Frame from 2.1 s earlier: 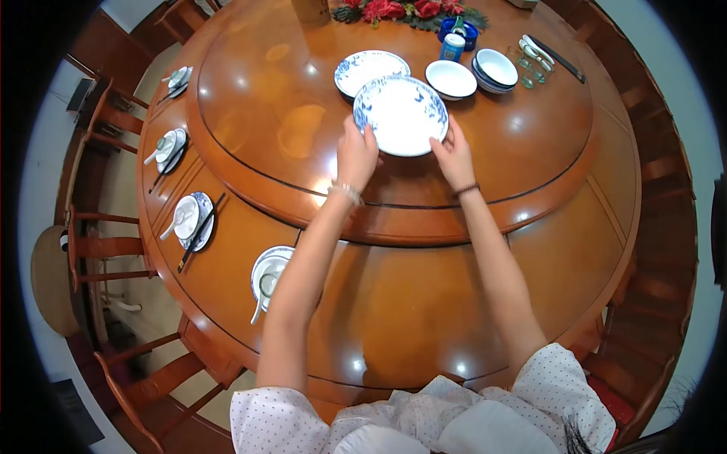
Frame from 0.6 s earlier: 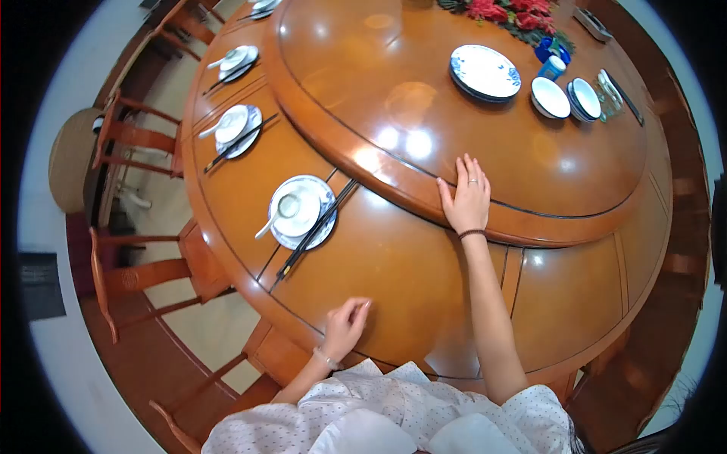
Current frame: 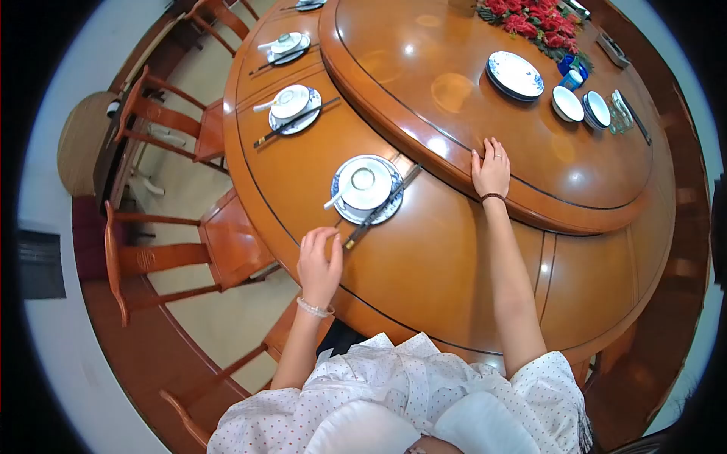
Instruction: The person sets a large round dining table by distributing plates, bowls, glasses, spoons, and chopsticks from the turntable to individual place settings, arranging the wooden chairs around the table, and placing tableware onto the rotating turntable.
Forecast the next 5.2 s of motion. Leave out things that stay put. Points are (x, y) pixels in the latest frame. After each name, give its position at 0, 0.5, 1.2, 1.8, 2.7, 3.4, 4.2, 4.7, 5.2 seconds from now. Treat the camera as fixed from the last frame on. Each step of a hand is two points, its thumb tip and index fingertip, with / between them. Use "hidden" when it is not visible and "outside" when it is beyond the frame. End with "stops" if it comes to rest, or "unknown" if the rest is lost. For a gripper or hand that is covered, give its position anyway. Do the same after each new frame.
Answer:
white ceramic spoon: (338, 196) (348, 178) (318, 180) (550, 218) (631, 169) (625, 163) (628, 126) (611, 108) (608, 109)
pair of black chopsticks: (383, 207) (383, 207) (391, 203) (593, 238) (642, 145) (637, 136) (649, 149) stops
left hand: (337, 239)/(335, 234) (344, 189)/(338, 166) (316, 202)/(310, 190) (546, 230)/(548, 228) (636, 174)/(632, 178) (630, 167)/(628, 172) (632, 144)/(631, 149) (622, 227)/(622, 206) (617, 229)/(616, 207)
right hand: (477, 152)/(490, 141) (369, 235)/(400, 234) (371, 230)/(389, 221) (571, 280)/(583, 266) (644, 165)/(646, 158) (637, 144)/(635, 137) (630, 135)/(630, 129) (619, 121)/(618, 119) (614, 123)/(617, 118)

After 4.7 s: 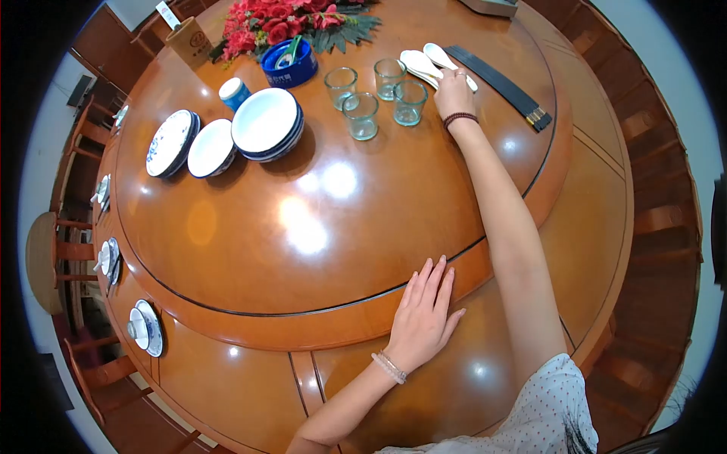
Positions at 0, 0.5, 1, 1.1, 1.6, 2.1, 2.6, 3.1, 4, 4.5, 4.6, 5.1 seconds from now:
white ceramic spoon: (424, 66) (417, 71) (416, 86) (414, 88) (393, 106) stops
small clear drinking glass: (134, 328) (134, 328) (134, 328) (134, 328) (134, 328) (134, 328) (134, 328) (129, 331) (348, 193) (339, 194) stops
white bowl with blue rim: (139, 328) (139, 328) (139, 328) (139, 328) (139, 328) (139, 328) (143, 333) (146, 332) (186, 283) (179, 285) (165, 267) (173, 128)
left hand: (462, 309)/(450, 270) (445, 318)/(432, 279) (406, 339)/(399, 310) (399, 343)/(390, 314) (344, 369)/(335, 338) (195, 420)/(188, 409) (131, 344)/(138, 336) (142, 340)/(149, 339) (167, 297)/(181, 296) (160, 298)/(173, 298) (148, 279)/(160, 278) (144, 149)/(150, 129)
right hand: (443, 81)/(444, 76) (433, 90)/(441, 77) (431, 113)/(441, 97) (428, 115)/(438, 99) (397, 294)/(420, 258) (348, 313)/(351, 284) (142, 344)/(132, 328) (134, 341)/(128, 333) (321, 202)/(365, 186) (197, 318)/(208, 301) (170, 297)/(183, 280) (163, 150)/(180, 139)

